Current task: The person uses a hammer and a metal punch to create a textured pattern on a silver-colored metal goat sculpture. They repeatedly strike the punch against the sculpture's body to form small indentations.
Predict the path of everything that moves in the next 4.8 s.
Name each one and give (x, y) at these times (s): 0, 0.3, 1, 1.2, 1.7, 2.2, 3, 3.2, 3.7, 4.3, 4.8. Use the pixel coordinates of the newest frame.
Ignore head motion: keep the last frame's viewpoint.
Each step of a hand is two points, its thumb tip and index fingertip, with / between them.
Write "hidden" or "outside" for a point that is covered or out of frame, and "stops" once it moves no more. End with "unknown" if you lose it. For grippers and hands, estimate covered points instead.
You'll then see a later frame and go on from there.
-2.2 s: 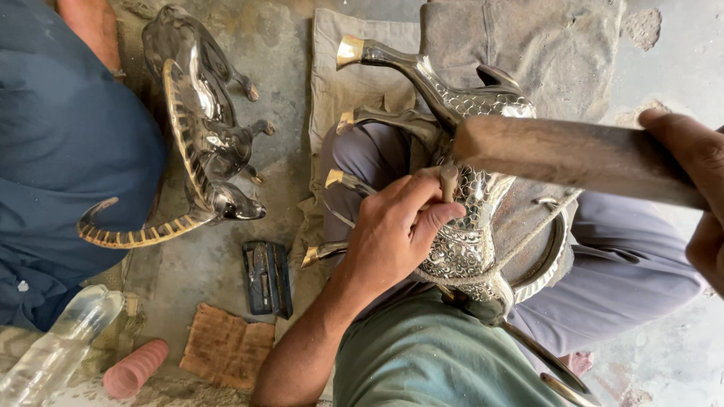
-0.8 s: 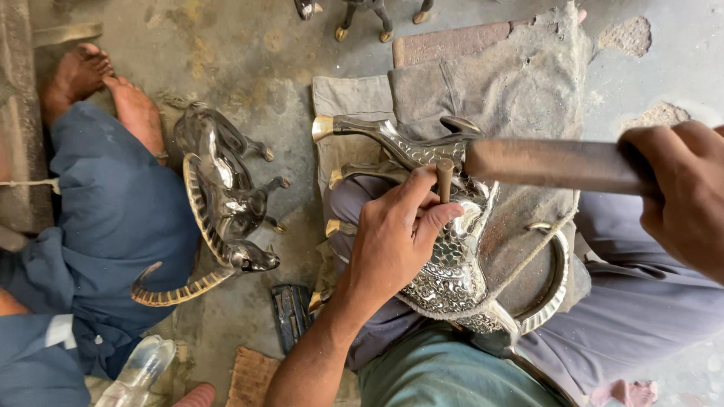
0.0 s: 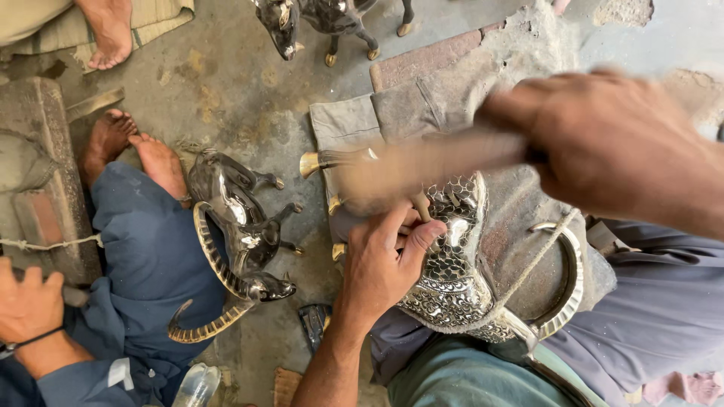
wooden mallet stick: (509, 145) (519, 136) (513, 149) (517, 150) (490, 140) (497, 111) (484, 160) (489, 116) (492, 168) (493, 149) (506, 165)
metal punch: (423, 209) (422, 210) (419, 215) (420, 219) (422, 215) (422, 218) (420, 220) stops
left hand: (441, 223)/(426, 214) (442, 224)/(427, 215) (437, 230)/(427, 219) (437, 230)/(426, 215) (440, 233)/(427, 219) (440, 235)/(431, 218) (438, 237)/(431, 219) stops
right hand: (523, 146)/(507, 111) (530, 147)/(499, 117) (536, 162)/(496, 136) (524, 163)/(490, 126) (524, 161)/(510, 130) (527, 165)/(507, 121) (520, 177)/(506, 145) (526, 180)/(499, 134) (524, 182)/(505, 132) (514, 164)/(481, 116) (528, 179)/(506, 125)

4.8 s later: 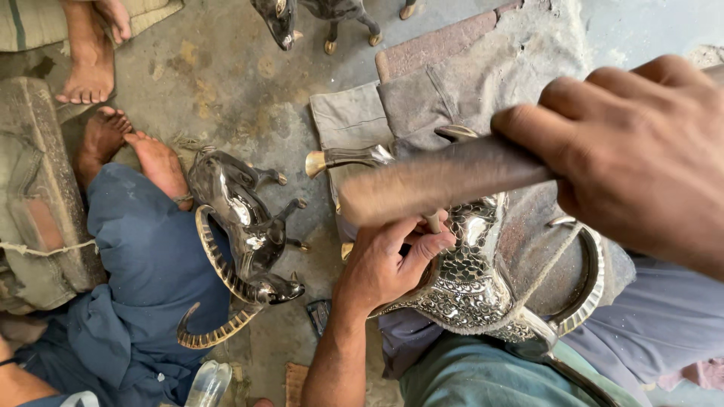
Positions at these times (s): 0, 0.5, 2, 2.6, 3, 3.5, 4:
wooden mallet stick: (526, 158) (527, 170) (489, 185) (613, 172) (588, 138) (532, 164) (528, 170)
metal punch: (434, 224) (436, 225) (418, 232) (428, 197) (460, 195) (447, 204) (440, 209)
left hand: (450, 240)/(446, 222) (446, 235)/(439, 216) (438, 245)/(429, 235) (450, 216)/(438, 197) (472, 224)/(460, 195) (463, 226)/(449, 206) (457, 228)/(447, 207)
right hand: (549, 173)/(527, 116) (554, 168)/(536, 121) (542, 195)/(524, 154) (581, 224)/(605, 202) (582, 193)/(608, 139) (565, 185)/(558, 140) (580, 194)/(558, 147)

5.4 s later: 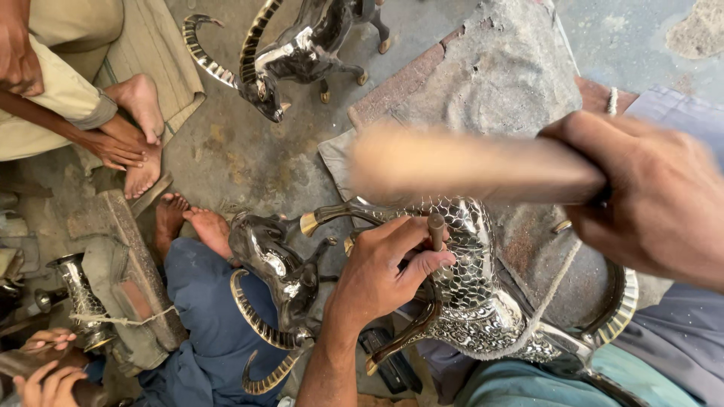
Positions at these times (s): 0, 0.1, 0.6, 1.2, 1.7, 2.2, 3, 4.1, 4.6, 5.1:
wooden mallet stick: (532, 172) (537, 187) (537, 189) (558, 158) (523, 160) (520, 168) (523, 158) (528, 157) (525, 162) (555, 155)
left hand: (453, 261)/(444, 239) (451, 260)/(443, 237) (451, 262)/(445, 241) (442, 250)/(437, 233) (448, 253)/(438, 236) (446, 257)/(438, 236) (447, 260)/(437, 238) (446, 258)/(436, 236) (448, 257)/(437, 232) (447, 252)/(439, 221)
right hand: (570, 195)/(555, 151) (575, 195)/(557, 146) (593, 207)/(557, 158) (595, 192)/(582, 143) (564, 170)/(543, 133) (573, 184)/(548, 148) (575, 197)/(554, 150) (564, 187)/(553, 146) (573, 187)/(560, 147) (593, 198)/(580, 143)

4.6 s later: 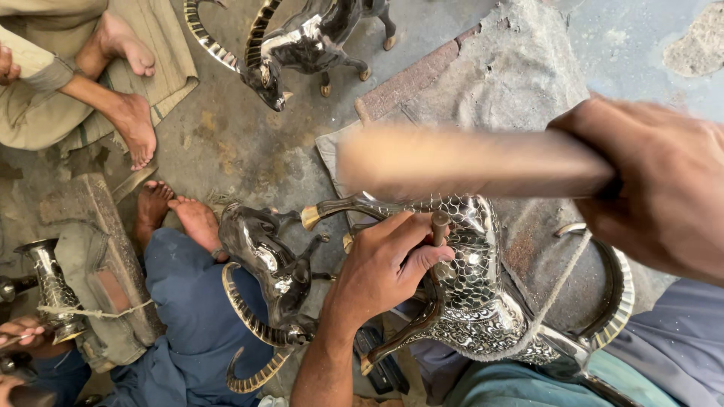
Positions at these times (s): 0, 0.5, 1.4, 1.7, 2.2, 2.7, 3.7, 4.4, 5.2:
wooden mallet stick: (532, 165) (565, 159) outside outside (695, 253) (594, 202) (572, 217) (560, 205) (561, 210)
metal punch: (439, 232) (444, 225) (353, 331) (392, 317) (414, 279) (476, 246) hidden hidden (467, 246)
left hand: (452, 257)/(442, 231) (452, 251)/(444, 220) (377, 328)/(357, 314) (422, 322)/(400, 301) (443, 281)/(413, 255) (497, 250)/(480, 226) (497, 254)/(490, 229) (491, 254)/(484, 230) (485, 253)/(470, 244)
right hand: (578, 192)/(567, 152) (600, 204)/(591, 148) (711, 276)/outside (695, 273)/outside (655, 289)/(689, 266) (626, 256)/(644, 175) (631, 237)/(616, 157) (614, 223)/(599, 167) (627, 226)/(607, 165)

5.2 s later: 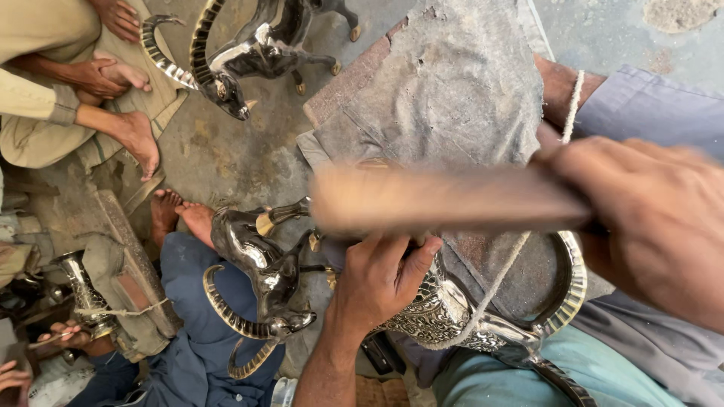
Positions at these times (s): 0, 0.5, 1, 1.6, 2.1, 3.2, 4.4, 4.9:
wooden mallet stick: (509, 199) (522, 194) (483, 188) (486, 179) (473, 141) (509, 175) (529, 178) (523, 196)
metal punch: (420, 240) hidden hidden hidden (400, 230) (423, 251) (424, 236) (423, 241)
left hand: (436, 246)/(423, 237) (417, 239)/(411, 231) (428, 250)/(424, 232) (425, 239)/(414, 226) (425, 239)/(414, 221) (442, 255)/(423, 239) (441, 249)/(430, 226) (443, 251)/(436, 229)
right hand: (575, 211)/(549, 150) (576, 204)/(560, 152) (544, 204)/(528, 143) (529, 182)/(519, 143) (508, 181)/(507, 139) (551, 236)/(550, 147) (564, 220)/(562, 170) (574, 218)/(550, 159)

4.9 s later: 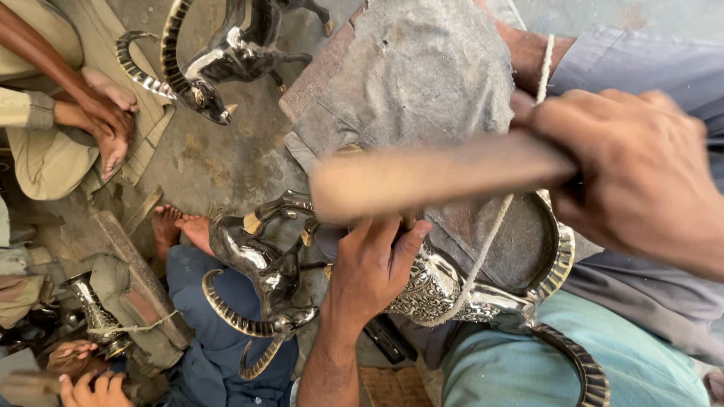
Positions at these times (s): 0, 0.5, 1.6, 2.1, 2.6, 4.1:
wooden mallet stick: (503, 164) (504, 166) (514, 151) (512, 197) (540, 168) (510, 185)
metal punch: (408, 220) hidden (408, 218) (399, 227) (390, 236) hidden
left hand: (428, 228)/(420, 207) (425, 225)/(411, 204) (425, 230)/(409, 213) (426, 233)/(416, 216) (413, 246)/(396, 224) (393, 235)/(384, 223)
right hand: (556, 180)/(525, 123) (541, 184)/(527, 135) (543, 185)/(535, 130) (559, 209)/(554, 161) (566, 212)/(572, 153) (556, 197)/(525, 143)

